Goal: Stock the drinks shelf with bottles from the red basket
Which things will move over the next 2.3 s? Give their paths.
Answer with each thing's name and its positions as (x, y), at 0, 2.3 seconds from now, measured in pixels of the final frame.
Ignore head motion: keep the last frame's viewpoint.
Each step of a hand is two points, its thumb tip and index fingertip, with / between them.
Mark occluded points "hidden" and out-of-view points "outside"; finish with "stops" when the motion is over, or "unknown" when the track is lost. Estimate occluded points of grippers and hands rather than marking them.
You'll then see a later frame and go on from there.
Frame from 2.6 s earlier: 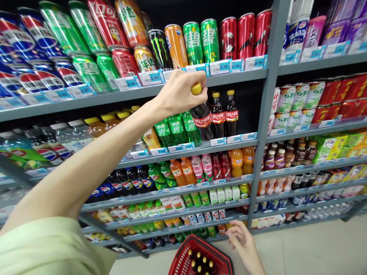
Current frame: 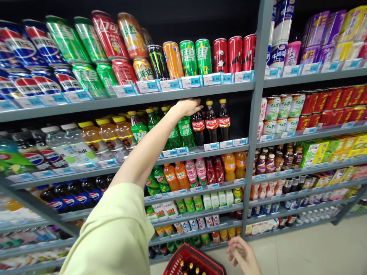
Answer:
left hand: (201, 107)/(198, 105) outside
right hand: (230, 243)/(229, 247) outside

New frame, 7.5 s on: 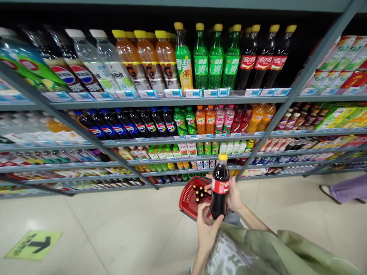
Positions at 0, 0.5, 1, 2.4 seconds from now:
Coca-Cola bottle with yellow cap: (220, 188) (223, 198) (225, 195) (244, 183)
left hand: (220, 214)/(210, 206) (211, 222)/(210, 223) (216, 219)/(205, 212) (231, 186)/(231, 183)
right hand: (232, 176)/(211, 179) (238, 169)/(220, 165) (244, 167)/(228, 165) (247, 164)/(249, 170)

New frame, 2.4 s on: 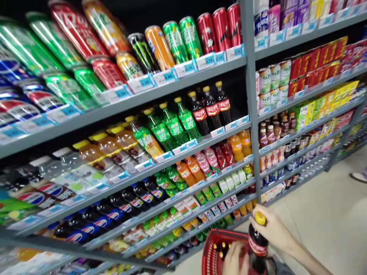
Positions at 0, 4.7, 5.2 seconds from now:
Coca-Cola bottle with yellow cap: (259, 243) (211, 109) (211, 109)
right hand: (249, 215)/(255, 221) (201, 92)/(201, 87) (201, 91)/(202, 85)

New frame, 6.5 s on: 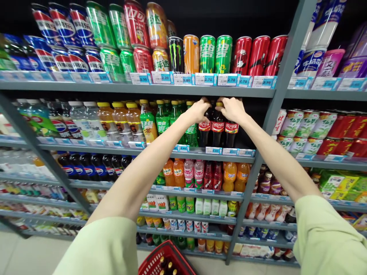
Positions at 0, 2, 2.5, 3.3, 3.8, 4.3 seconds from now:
left hand: (207, 123)/(211, 107) outside unknown
right hand: (216, 106)/(219, 102) outside outside outside outside outside

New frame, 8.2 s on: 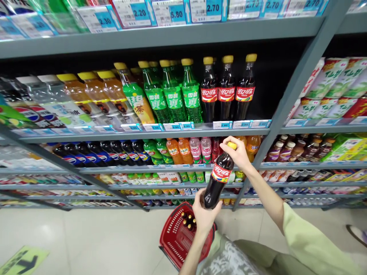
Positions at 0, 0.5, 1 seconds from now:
Coca-Cola bottle with yellow cap: (220, 176) (220, 181) (227, 187)
left hand: (219, 200)/(207, 190) (208, 207)/(208, 214) (219, 217)/(218, 220)

